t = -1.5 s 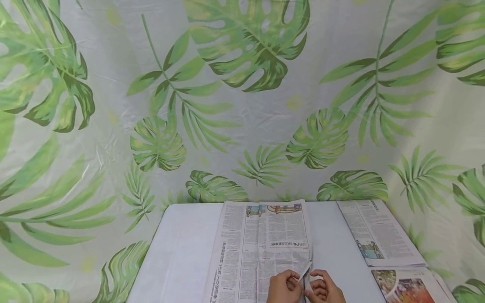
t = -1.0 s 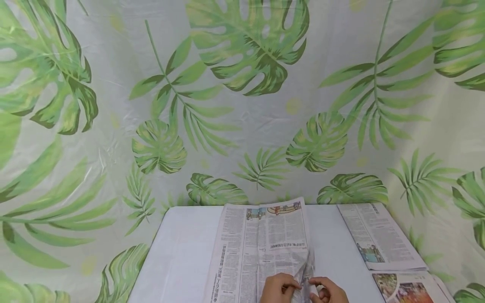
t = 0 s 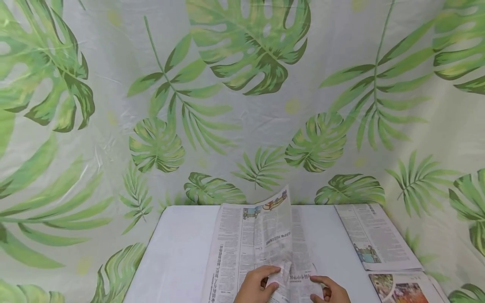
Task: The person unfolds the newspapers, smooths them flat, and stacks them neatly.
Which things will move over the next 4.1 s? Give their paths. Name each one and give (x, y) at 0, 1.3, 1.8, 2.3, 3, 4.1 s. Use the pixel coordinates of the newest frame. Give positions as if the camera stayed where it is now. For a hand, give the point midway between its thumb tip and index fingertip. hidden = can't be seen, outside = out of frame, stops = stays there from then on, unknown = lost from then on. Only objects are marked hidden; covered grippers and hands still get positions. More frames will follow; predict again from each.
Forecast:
large black-and-white newspaper: (261, 258) (266, 259) (269, 259) (271, 258) (272, 257) (263, 258)
left hand: (284, 274) (259, 265) (250, 263) (241, 263) (229, 263) (204, 269)
right hand: (312, 286) (321, 282) (324, 281) (330, 283) (334, 282) (339, 283)

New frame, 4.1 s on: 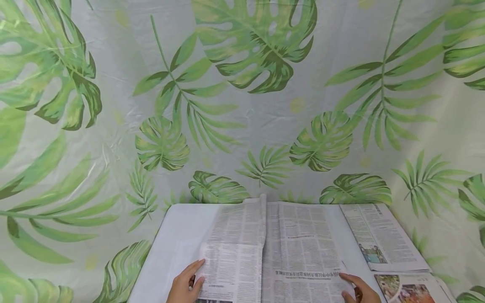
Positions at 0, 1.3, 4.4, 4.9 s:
large black-and-white newspaper: (267, 257) (256, 257) (250, 257) (250, 258)
left hand: (208, 266) (183, 276) unknown
right hand: (343, 283) (354, 285) (356, 282) (357, 282)

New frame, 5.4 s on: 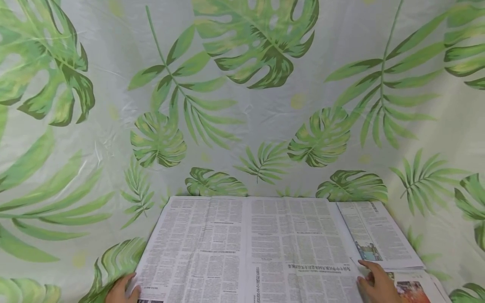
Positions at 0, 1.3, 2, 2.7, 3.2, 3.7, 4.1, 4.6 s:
newspaper with teal illustration: (377, 234) (377, 234) (377, 235) (380, 233) (372, 231) (346, 229) (328, 228) (313, 230)
right hand: (360, 268) (365, 254) (371, 256) (382, 247) (374, 242) (354, 240) (338, 240) (317, 242)

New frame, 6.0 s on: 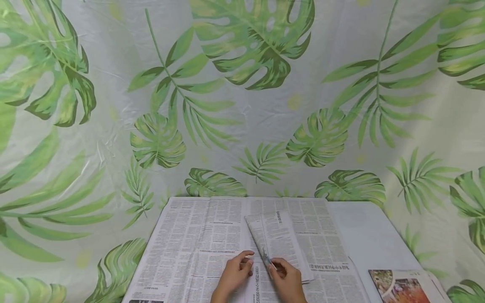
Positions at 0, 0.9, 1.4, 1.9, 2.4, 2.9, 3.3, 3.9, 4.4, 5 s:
newspaper with teal illustration: (277, 246) (270, 247) (268, 248) stops
left hand: (256, 255) (258, 257) (252, 258) (247, 261) (261, 265) (278, 270) (290, 273) (290, 272) (287, 270) (281, 263)
right hand: (272, 260) (295, 260) (300, 267) (299, 269) (298, 265) (297, 265) (293, 264) (292, 266) (292, 266) (292, 262)

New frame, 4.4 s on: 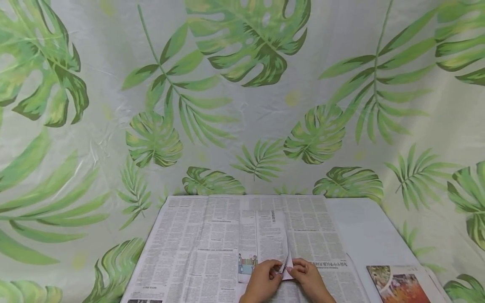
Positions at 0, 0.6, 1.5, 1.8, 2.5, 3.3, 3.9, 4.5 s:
left hand: (285, 267) (280, 261) (274, 260) (270, 259) (260, 254) (248, 248) (241, 246) (230, 245)
right hand: (290, 263) (291, 259) (288, 263) (288, 263) (292, 263) (299, 264) (302, 264) (307, 265)

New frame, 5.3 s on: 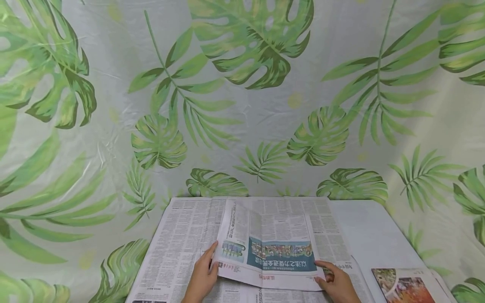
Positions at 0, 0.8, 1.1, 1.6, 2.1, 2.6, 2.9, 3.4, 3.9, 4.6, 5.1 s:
newspaper with teal illustration: (264, 248) (266, 253) (268, 254) (269, 257) (270, 261) (270, 263) (269, 264) (270, 263) (271, 263) (275, 263) (277, 266)
left hand: (222, 250) (221, 263) (224, 262) (222, 266) (227, 268) (229, 269) (227, 267) (227, 265) (228, 263) (226, 264) (222, 259)
right hand: (317, 269) (320, 272) (320, 273) (322, 276) (323, 281) (325, 282) (327, 277) (327, 275) (328, 268) (321, 259) (329, 263)

